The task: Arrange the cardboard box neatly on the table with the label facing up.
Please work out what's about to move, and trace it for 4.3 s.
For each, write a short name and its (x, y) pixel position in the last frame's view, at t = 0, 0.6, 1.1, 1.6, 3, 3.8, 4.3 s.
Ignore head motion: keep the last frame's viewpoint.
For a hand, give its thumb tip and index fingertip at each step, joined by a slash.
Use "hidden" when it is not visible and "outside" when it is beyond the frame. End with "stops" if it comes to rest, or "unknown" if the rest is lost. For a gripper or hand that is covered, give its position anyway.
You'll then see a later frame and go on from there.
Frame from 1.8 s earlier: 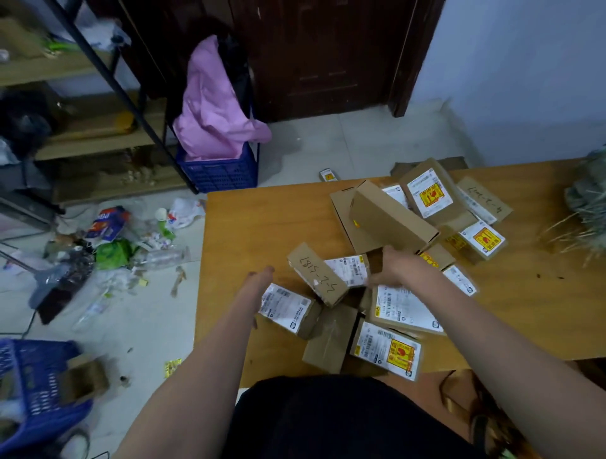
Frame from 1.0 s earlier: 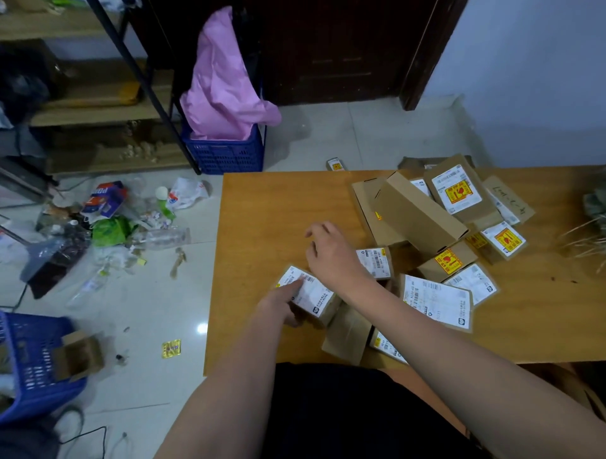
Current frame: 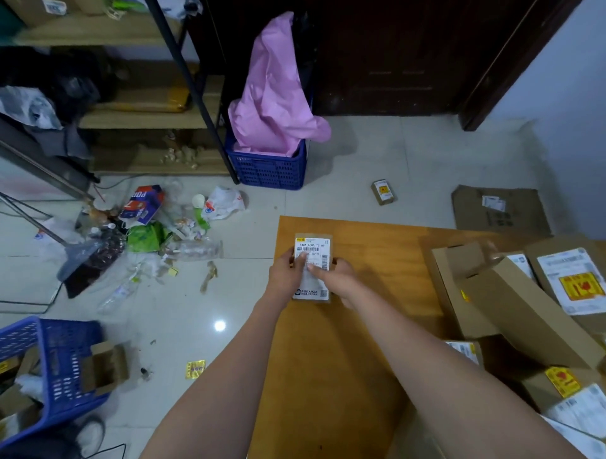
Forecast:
small cardboard box with white label: (312, 268) (294, 240) stops
small cardboard box with white label and handwriting: (420, 371) (420, 371) (420, 371) (420, 371) (377, 300) (352, 261) (336, 243)
left hand: (304, 251)/(306, 251) (283, 230)/(284, 229) (279, 223)/(277, 227) (311, 252)/(320, 256) (364, 309)/(349, 301) (298, 255)/(274, 238) (294, 239)/(284, 237)
right hand: (309, 265)/(318, 264) (295, 235)/(305, 242) (296, 231)/(305, 238) (366, 247)/(370, 250) (415, 318)/(409, 312) (356, 262)/(359, 261) (340, 241)/(345, 243)

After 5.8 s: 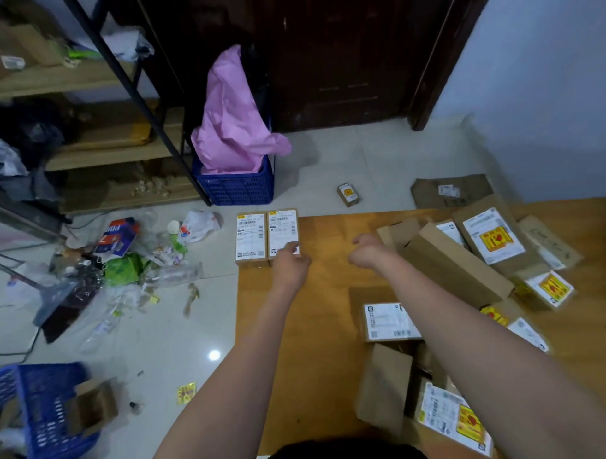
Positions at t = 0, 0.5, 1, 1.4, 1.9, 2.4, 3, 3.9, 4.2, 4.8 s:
small cardboard box with white label: (391, 322) (391, 322) (384, 321) (363, 294) (340, 265) (324, 242) (317, 237) stops
left hand: (309, 255)/(298, 242) (372, 319)/(359, 313) (370, 321)/(361, 316) (359, 305)/(338, 298) (339, 278)/(335, 285) (267, 241)/(250, 222) (273, 244)/(237, 232) (274, 247)/(237, 233) (268, 241)/(229, 231) (311, 267)/(299, 255)
right hand: (354, 258)/(356, 242) (415, 311)/(413, 293) (408, 316)/(411, 304) (393, 261)/(376, 258) (347, 269)/(348, 267) (328, 241)/(333, 241) (319, 233)/(326, 234) (320, 235)/(323, 234) (319, 231)/(328, 231) (348, 256)/(360, 256)

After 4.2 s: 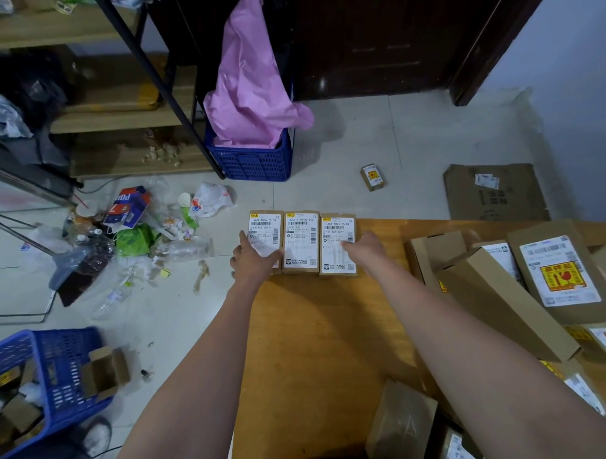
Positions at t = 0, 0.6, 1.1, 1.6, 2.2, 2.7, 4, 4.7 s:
taped cardboard box with white label and side sticker: (402, 421) (402, 421) (402, 421) (394, 424) (378, 377) (374, 340) (385, 248) (376, 246)
left hand: (283, 250)/(239, 233) (333, 295)/(319, 277) (404, 403)/(382, 376) (403, 423)/(386, 397) (407, 408)/(394, 382) (364, 355)/(366, 327) (285, 244)/(267, 223) (270, 246)/(250, 237)
right hand: (344, 242)/(353, 242) (378, 285)/(391, 281) (412, 391)/(415, 374) (406, 410)/(413, 399) (401, 356)/(401, 362) (389, 344)/(398, 314) (387, 238)/(391, 241) (384, 236)/(384, 235)

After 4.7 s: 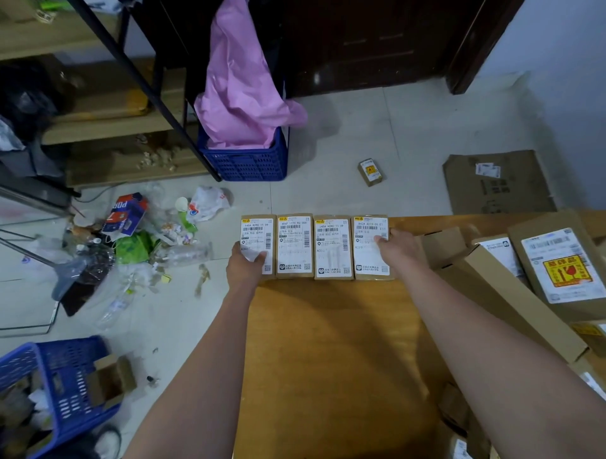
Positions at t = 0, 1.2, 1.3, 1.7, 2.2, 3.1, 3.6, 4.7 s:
small cardboard box with white label: outside outside outside outside outside (353, 402) (277, 355) (256, 317)
left hand: (263, 251)/(242, 243) (382, 308)/(385, 311) (409, 325)/(406, 327) (509, 405)/(490, 389) (516, 438)/(512, 429) (332, 355)/(316, 338) (261, 348)/(266, 342) (240, 315)/(237, 305)
right hand: (379, 236)/(380, 235) (424, 313)/(419, 306) (451, 331)/(444, 322) (567, 424)/(566, 408) outside/(582, 448) (355, 389)/(361, 378) (283, 352)/(293, 345) (268, 313)/(275, 315)

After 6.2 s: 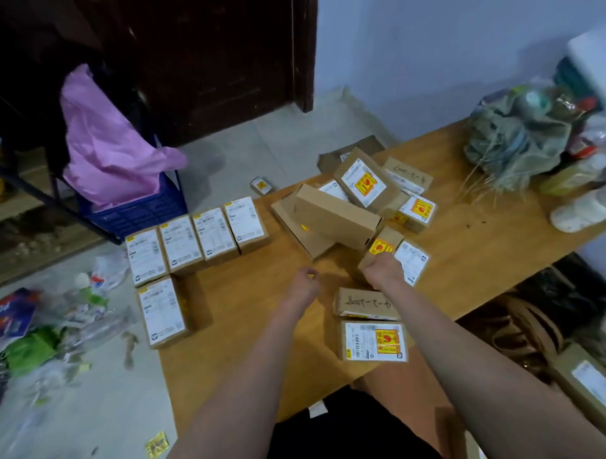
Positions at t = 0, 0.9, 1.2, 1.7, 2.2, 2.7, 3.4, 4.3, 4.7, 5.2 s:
cardboard box with fragile sticker and handwriting: (366, 304) (341, 291) (310, 296) (247, 282) (208, 293) (199, 300) (195, 296) stops
left hand: (317, 275)/(318, 274) (328, 295)/(312, 278) (291, 282)/(278, 285) (243, 302)/(230, 300) (177, 314)/(164, 311) (153, 324)/(129, 319) (152, 325)/(135, 314) (199, 287)/(191, 277) (292, 292)/(292, 287) (341, 327)/(339, 324)
right hand: (371, 272)/(369, 277) (342, 269)/(366, 276) (325, 296)/(338, 286) (261, 266)/(283, 253) (208, 299)/(219, 297) (198, 306)/(215, 300) (199, 294)/(210, 296) (235, 271)/(248, 275) (340, 289)/(348, 275) (372, 321)/(388, 322)

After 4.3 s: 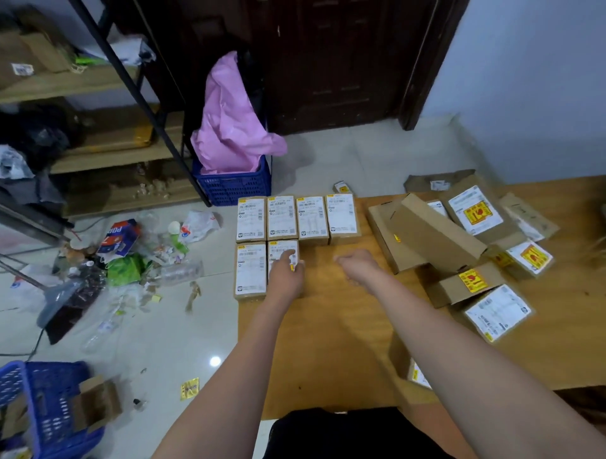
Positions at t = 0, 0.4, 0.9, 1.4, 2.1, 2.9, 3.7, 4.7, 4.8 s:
cardboard box with fragile sticker on label: (419, 373) (419, 373) (429, 372) (398, 344) (338, 309) (336, 284) (326, 280) (322, 277) (322, 276)
left hand: (301, 259)/(294, 249) (382, 294)/(379, 290) (420, 347)/(415, 343) (400, 332)/(384, 324) (327, 292)/(321, 281) (309, 272)/(299, 258) (268, 276)/(263, 253) stops
right hand: (334, 256)/(341, 264) (431, 308)/(440, 298) (458, 353)/(471, 361) (438, 349)/(449, 344) (348, 302)/(351, 315) (334, 279)/(338, 279) (320, 266)/(329, 268) (319, 260)/(327, 261) (318, 259)/(326, 260)

